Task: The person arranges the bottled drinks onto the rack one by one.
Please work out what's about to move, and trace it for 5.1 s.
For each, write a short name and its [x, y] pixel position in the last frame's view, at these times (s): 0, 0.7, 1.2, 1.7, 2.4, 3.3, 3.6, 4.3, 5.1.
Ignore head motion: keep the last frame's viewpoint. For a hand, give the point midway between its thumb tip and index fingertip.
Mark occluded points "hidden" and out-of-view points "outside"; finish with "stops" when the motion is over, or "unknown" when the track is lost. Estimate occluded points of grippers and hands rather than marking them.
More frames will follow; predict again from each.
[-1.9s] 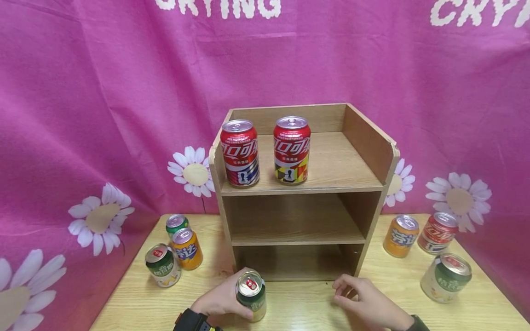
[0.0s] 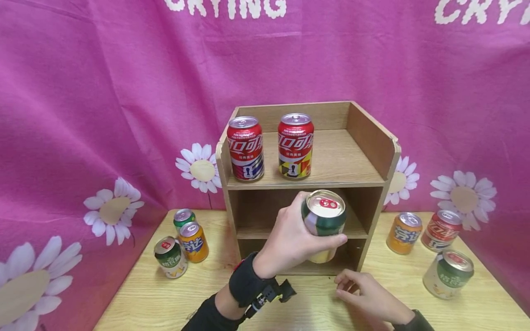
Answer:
green and gold kvass can: [323, 223] [355, 171] [354, 156] [356, 150] [356, 148] stops
left hand: [335, 216] [363, 163] [361, 147] [362, 143] [359, 147] stops

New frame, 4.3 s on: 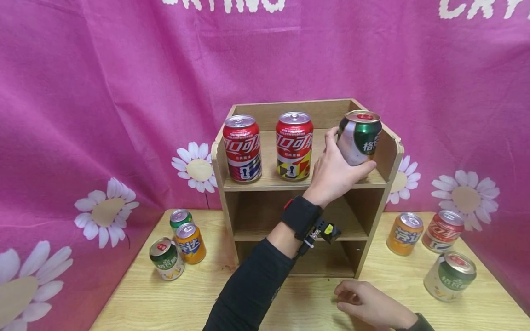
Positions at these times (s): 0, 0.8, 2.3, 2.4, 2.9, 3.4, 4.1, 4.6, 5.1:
left hand: [356, 145] [356, 146] [355, 149] [356, 149] [357, 148] [358, 149] [311, 236] [251, 260] [230, 244]
right hand: [336, 294] [335, 295] [336, 297] [336, 297] [336, 297] [337, 298] [339, 296] [349, 293] [396, 259]

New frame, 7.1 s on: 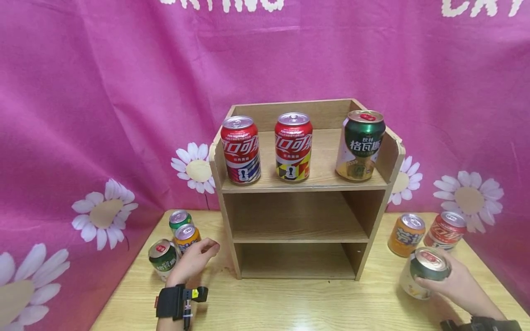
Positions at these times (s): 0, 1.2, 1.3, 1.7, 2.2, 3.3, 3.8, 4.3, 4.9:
green and cream kvass can: [425, 273] [402, 266] [396, 263] [370, 253] [350, 245] [299, 224] [288, 220] [284, 216] [284, 216]
right hand: [416, 257] [393, 253] [387, 250] [359, 239] [338, 229] [293, 210] [284, 203] [284, 196] [286, 212]

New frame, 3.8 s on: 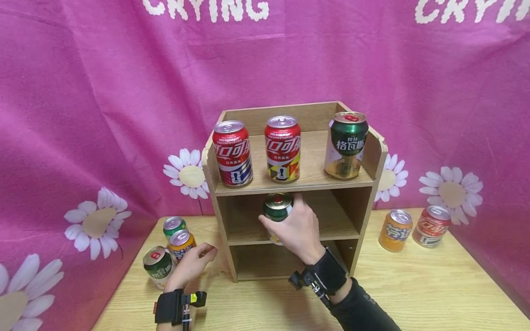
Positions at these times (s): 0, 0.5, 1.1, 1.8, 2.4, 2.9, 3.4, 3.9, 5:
green and cream kvass can: [279, 217] [277, 215] [278, 215] [266, 216] [254, 216] [245, 217] stops
right hand: [277, 203] [277, 197] [279, 213] [267, 216] [256, 217] [249, 212] stops

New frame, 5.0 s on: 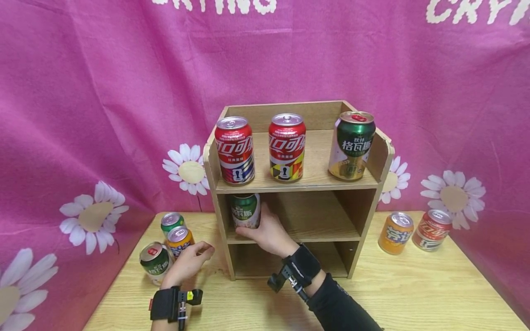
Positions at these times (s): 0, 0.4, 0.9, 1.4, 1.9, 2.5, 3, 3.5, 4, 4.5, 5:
left hand: [220, 246] [220, 245] [220, 245] [220, 245] [217, 243] [200, 234] [173, 229] [167, 237] [168, 242] stops
right hand: [249, 213] [249, 212] [247, 211] [246, 210] [266, 217] [316, 251] [334, 274] stops

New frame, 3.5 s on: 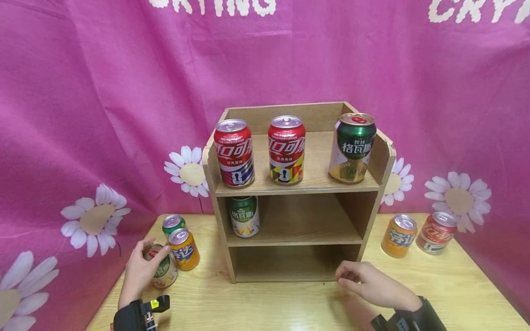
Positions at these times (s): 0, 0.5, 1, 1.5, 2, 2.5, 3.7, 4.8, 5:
green and cream kvass can: [161, 266] [161, 264] [161, 262] [159, 261] [160, 264] [158, 256] [232, 263] [284, 232] [286, 228]
left hand: [168, 239] [170, 244] [169, 245] [169, 244] [169, 246] [169, 238] [253, 235] [297, 211] [298, 205]

